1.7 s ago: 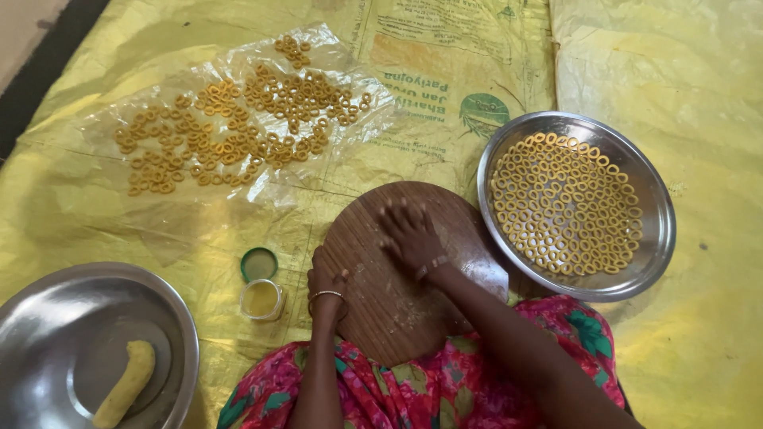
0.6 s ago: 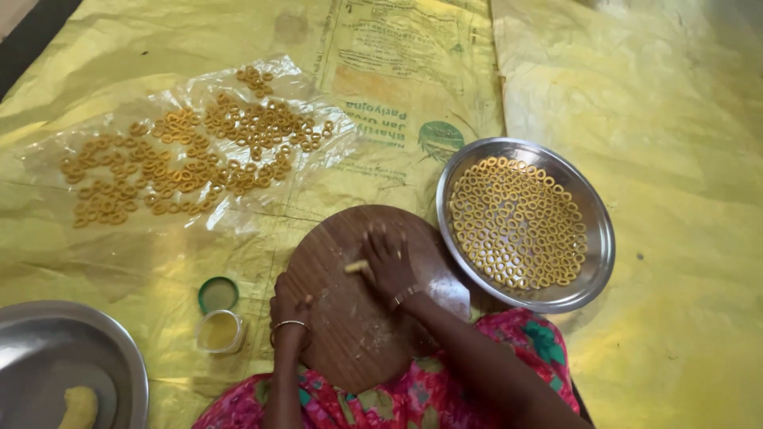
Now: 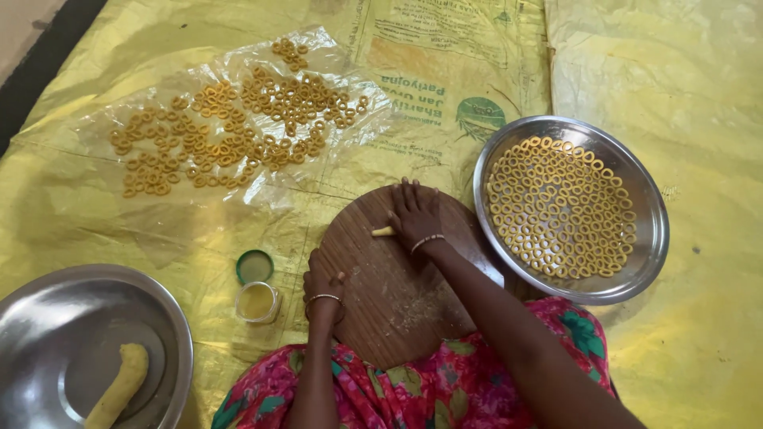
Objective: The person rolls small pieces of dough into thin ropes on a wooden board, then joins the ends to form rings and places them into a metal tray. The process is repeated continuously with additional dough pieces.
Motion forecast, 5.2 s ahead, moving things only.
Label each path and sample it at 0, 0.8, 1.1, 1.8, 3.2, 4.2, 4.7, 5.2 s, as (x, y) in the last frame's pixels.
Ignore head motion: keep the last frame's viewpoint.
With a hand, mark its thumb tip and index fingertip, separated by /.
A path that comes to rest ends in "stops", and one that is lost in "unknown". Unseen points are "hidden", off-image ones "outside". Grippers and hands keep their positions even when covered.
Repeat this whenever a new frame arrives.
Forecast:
yellow dough rope: (397, 229) (390, 234) (408, 268) (400, 254) (385, 233) (388, 233) (404, 272) (403, 247)
right hand: (393, 216)/(397, 187) (382, 216)/(385, 188) (406, 291)/(396, 264) (374, 270)/(367, 240) (360, 227)/(361, 198) (384, 215)/(387, 186) (428, 288)/(426, 254) (415, 242)/(419, 210)

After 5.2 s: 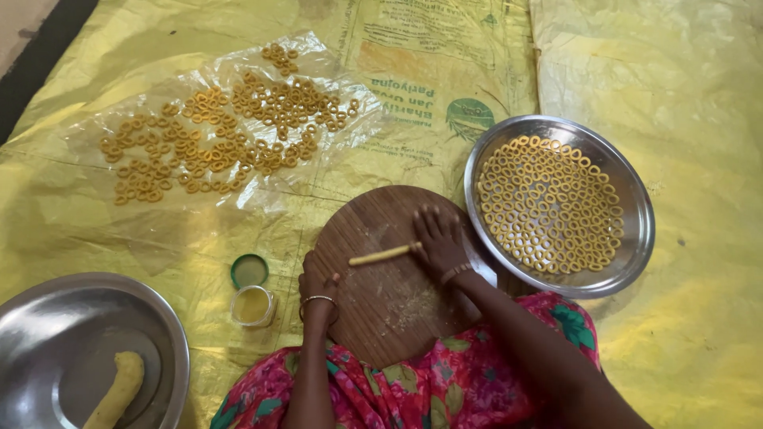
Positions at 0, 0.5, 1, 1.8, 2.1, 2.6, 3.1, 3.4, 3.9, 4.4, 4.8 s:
yellow dough rope: (399, 250) (406, 254) (403, 273) (399, 275) (403, 279) (403, 280) (415, 275) (442, 237) (436, 239) (414, 254) (413, 253)
yellow dough rope: hidden hidden hidden hidden hidden hidden hidden (346, 243) (361, 223) (379, 220) (379, 220)
left hand: (336, 276)/(308, 250) (338, 276)/(311, 250) (338, 276)/(311, 250) (326, 254)/(310, 251) (370, 266)/(352, 250) (403, 285)/(397, 269) (403, 280)/(397, 275) (355, 241)/(348, 240) (411, 213)/(400, 195) (350, 289)/(322, 269) (389, 306)/(330, 262)
right hand: (412, 244)/(415, 213) (377, 265)/(374, 233) (374, 300)/(370, 266) (361, 312)/(350, 278) (409, 280)/(400, 261) (419, 283)/(417, 270) (421, 284)/(419, 268) (451, 232)/(444, 220) (448, 231)/(442, 222) (439, 252)/(433, 242) (417, 276)/(426, 244)

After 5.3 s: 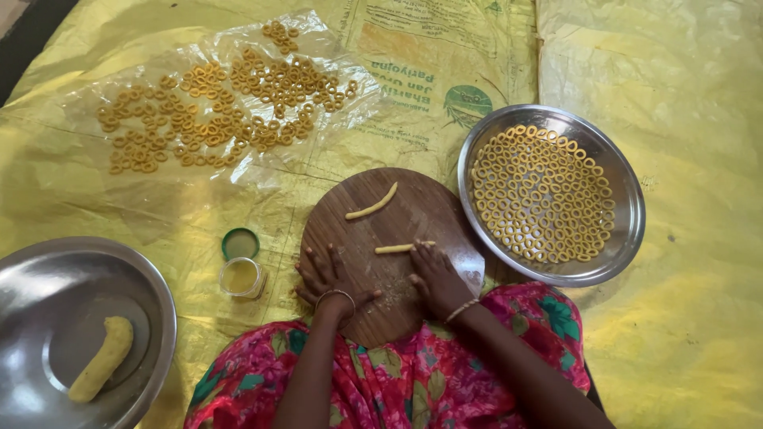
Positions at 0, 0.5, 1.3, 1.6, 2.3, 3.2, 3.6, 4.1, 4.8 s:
yellow dough rope: (405, 248) (399, 234) (399, 234) (406, 228) (401, 235) (395, 248) (395, 247) (398, 243) (406, 256)
yellow dough rope: (374, 206) (378, 207) (383, 189) stops
right hand: (415, 277)/(419, 245) (394, 216)/(392, 202) (408, 187)/(403, 176) (381, 247)/(389, 215) (372, 255)/(374, 223) (374, 286)/(363, 259) (370, 277)/(365, 249) (374, 267)/(378, 233) (397, 289)/(401, 254)

